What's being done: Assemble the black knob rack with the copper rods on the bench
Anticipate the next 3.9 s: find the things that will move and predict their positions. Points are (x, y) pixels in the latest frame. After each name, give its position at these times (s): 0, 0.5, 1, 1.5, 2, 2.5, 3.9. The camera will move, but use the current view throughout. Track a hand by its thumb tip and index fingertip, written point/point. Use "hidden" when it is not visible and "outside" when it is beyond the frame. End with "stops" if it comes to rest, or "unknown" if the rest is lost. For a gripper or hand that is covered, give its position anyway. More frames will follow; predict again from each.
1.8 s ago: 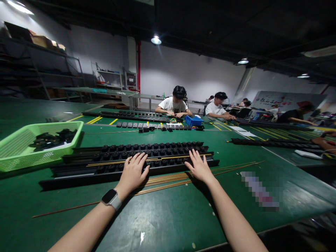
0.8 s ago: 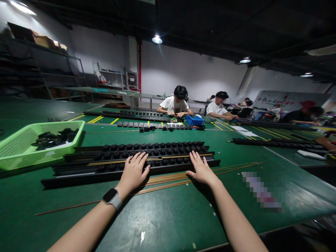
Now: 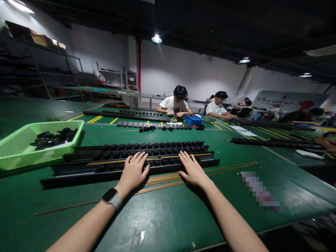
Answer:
right hand: (181, 170)/(179, 153) (176, 171)/(174, 155) (172, 172)/(168, 155) (166, 173)/(164, 156) (168, 172)/(167, 155) unknown

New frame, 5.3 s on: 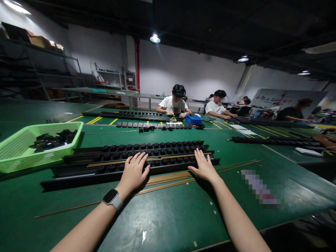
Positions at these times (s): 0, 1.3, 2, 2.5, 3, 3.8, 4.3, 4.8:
left hand: (149, 165)/(150, 155) (149, 165)/(150, 155) (149, 165)/(150, 155) (149, 165)/(150, 155) (149, 165)/(150, 154) (149, 165)/(148, 151) (157, 180)/(161, 176) (157, 181)/(159, 182)
right hand: (190, 166)/(194, 150) (176, 168)/(178, 152) (170, 170)/(169, 154) (169, 170)/(166, 155) (170, 170)/(167, 155) (174, 166)/(171, 153) (173, 176)/(171, 177) (176, 177)/(172, 178)

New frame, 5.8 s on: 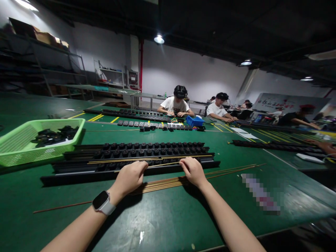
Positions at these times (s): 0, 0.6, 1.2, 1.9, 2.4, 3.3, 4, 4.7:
long thin copper rod: (164, 165) (166, 176) stops
left hand: (140, 170)/(146, 170) (148, 176)/(147, 181) (154, 182)/(152, 183) (149, 175)/(149, 178) (151, 179)/(151, 182) (151, 177)/(153, 177) (153, 182)/(152, 185) (154, 184)/(153, 186)
right hand: (181, 163)/(179, 164) (185, 178)/(184, 176) (186, 174)/(186, 176) (181, 172)/(181, 173) (179, 178)/(179, 179) (179, 176)/(179, 176) (180, 181)/(180, 181) (179, 180)/(180, 181)

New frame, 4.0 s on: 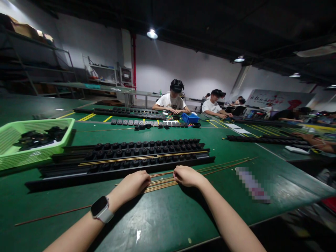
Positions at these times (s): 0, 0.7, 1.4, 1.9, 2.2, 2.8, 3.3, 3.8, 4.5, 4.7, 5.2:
long thin copper rod: (162, 174) (162, 174) (162, 174) (161, 175) (160, 174) (158, 161) (157, 157) (155, 158) (149, 160) stops
left hand: (148, 181)/(148, 185) (149, 183)/(149, 185) (148, 177)/(148, 180) (147, 177)/(148, 179) (146, 174)/(146, 178) (135, 164)/(135, 165) (130, 161)/(132, 161) (129, 163)/(134, 162) (133, 162)/(135, 153) stops
right hand: (176, 178)/(176, 179) (175, 178)/(176, 179) (175, 171)/(175, 173) (174, 173)/(174, 174) (175, 171)/(172, 172) (181, 160)/(180, 162) (184, 157)/(183, 158) (183, 156)/(182, 159) (182, 157)/(181, 159) (181, 157)/(181, 159) (188, 156)/(186, 156)

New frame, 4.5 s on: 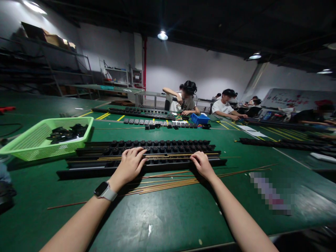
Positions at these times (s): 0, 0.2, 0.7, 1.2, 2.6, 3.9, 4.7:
right hand: (192, 158)/(191, 160) (192, 158)/(191, 159) (199, 157)/(197, 157) (202, 157)/(201, 157) (189, 162)/(189, 148) (177, 165)/(176, 151) (174, 165)/(172, 151)

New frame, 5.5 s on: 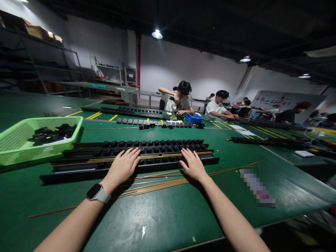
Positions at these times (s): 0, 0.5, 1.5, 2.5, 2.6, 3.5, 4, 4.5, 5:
left hand: (139, 160)/(143, 151) (139, 160)/(142, 151) (139, 160)/(142, 151) (139, 160)/(142, 152) (139, 160)/(142, 151) (119, 164)/(109, 150) (129, 168)/(127, 152) (131, 170)/(133, 156) (131, 170)/(133, 155)
right hand: (181, 160)/(180, 149) (185, 159)/(187, 148) (179, 161)/(177, 150) (142, 170)/(143, 154) (142, 169)/(143, 155) (143, 168)/(143, 155) (143, 168)/(143, 155) (136, 171)/(137, 154) (139, 169)/(140, 154)

